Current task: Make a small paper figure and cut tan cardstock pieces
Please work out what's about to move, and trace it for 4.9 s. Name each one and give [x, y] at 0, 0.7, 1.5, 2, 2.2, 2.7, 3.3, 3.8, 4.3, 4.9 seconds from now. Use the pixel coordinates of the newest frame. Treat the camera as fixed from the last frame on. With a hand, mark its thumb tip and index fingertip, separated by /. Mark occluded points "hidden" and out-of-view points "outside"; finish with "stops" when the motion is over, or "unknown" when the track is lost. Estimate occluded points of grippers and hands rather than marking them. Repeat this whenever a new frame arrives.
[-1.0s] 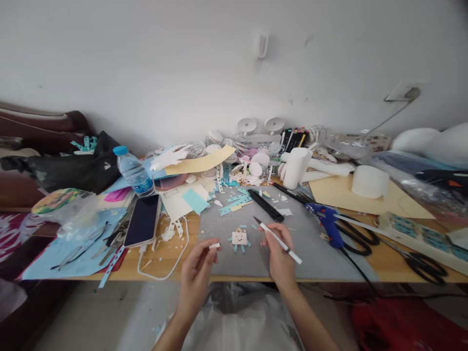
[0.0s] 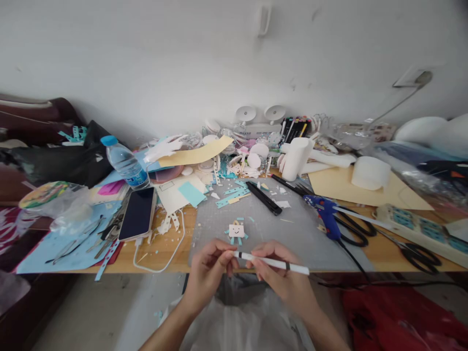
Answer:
white marker pen: [272, 263] [298, 232] [293, 222] [290, 217] [287, 213] [283, 218] hidden hidden hidden hidden
small white pen cap: [236, 254] [272, 213] [287, 205] [296, 201] [284, 199] [279, 209] hidden hidden hidden hidden
long notched tan cardstock strip: [197, 154] [197, 154] [197, 154] [197, 154] [197, 154] [200, 150] [203, 150] [195, 154] [196, 148] [215, 141]
left hand: [234, 250]/[237, 253] [230, 232]/[234, 222] [229, 172]/[232, 165] [196, 189]/[202, 184] [178, 182]/[183, 175] [174, 154]/[176, 146] [185, 168]/[188, 162] [187, 165]/[190, 159] [192, 159]/[195, 155] [185, 141]/[190, 138]
right hand: [255, 260]/[255, 263] [286, 224]/[284, 228] unknown

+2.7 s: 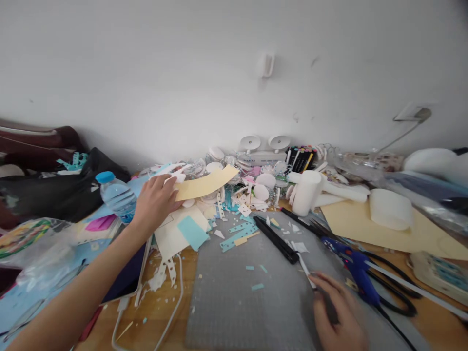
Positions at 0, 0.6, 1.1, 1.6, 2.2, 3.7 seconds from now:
long notched tan cardstock strip: [206, 184] [209, 183] [200, 185] [202, 180] [222, 174] [213, 333]
left hand: [179, 191]/[181, 182] [190, 206]/[193, 198] [191, 199]/[195, 193] [197, 194]/[201, 189] [191, 177]/[196, 172] [209, 294]/[215, 299]
right hand: [320, 294]/[312, 281] [292, 280]/[284, 269] [293, 269]/[285, 257] [291, 271]/[284, 256] [288, 253]/[286, 243] [298, 293]/[293, 276]

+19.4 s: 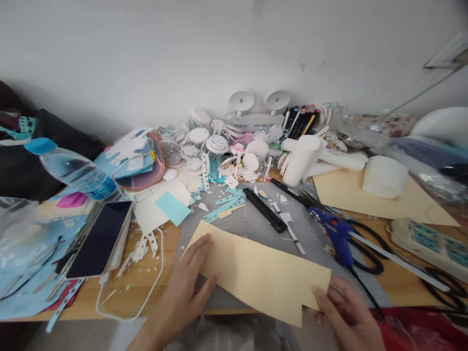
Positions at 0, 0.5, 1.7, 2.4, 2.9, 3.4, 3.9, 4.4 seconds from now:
long notched tan cardstock strip: [257, 272] [261, 268] [210, 284] [221, 320] [217, 324] [207, 278] [200, 267] [196, 266]
black utility knife: [265, 210] [265, 210] [265, 210] [265, 210] [265, 210] [265, 210] [261, 207] [281, 217]
left hand: [213, 271]/[213, 242] [178, 260]/[181, 237] [203, 317]/[206, 261] outside/[230, 291] outside/[230, 301] [202, 313]/[214, 258] [200, 292]/[216, 258] [198, 292]/[211, 260]
right hand: [312, 291]/[315, 284] [320, 278]/[318, 270] [262, 232]/[248, 229] [249, 251]/[238, 246] [243, 256]/[234, 267] [270, 228]/[262, 224] [267, 214]/[267, 209] [277, 231]/[278, 224]

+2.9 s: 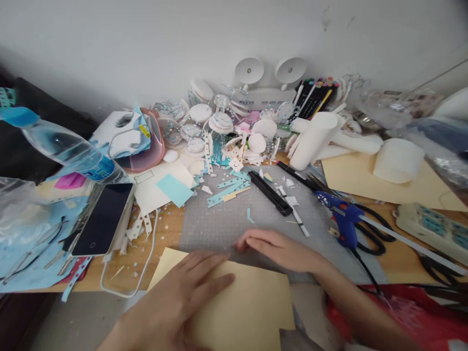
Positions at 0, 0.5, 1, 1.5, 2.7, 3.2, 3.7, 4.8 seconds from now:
long notched tan cardstock strip: [222, 297] [211, 257] [204, 247] [199, 246] stops
black utility knife: [270, 193] [270, 193] [265, 190] [288, 200] [332, 255] [313, 249] [296, 243] [250, 251]
teal perforated paper strips: [228, 190] [228, 190] [228, 190] [228, 190] [228, 190] [228, 190] [233, 196] [228, 171]
left hand: outside/[235, 278] [206, 288]/[218, 239] [204, 269]/[219, 238] [203, 269]/[214, 240] [228, 160]/[223, 160] [242, 152]/[241, 148] [236, 233]/[254, 219] [244, 250]/[247, 233]
right hand: [247, 238]/[238, 247] [275, 210]/[267, 207] [271, 197]/[271, 192] [283, 214]/[284, 207] [329, 265]/[318, 262] unknown

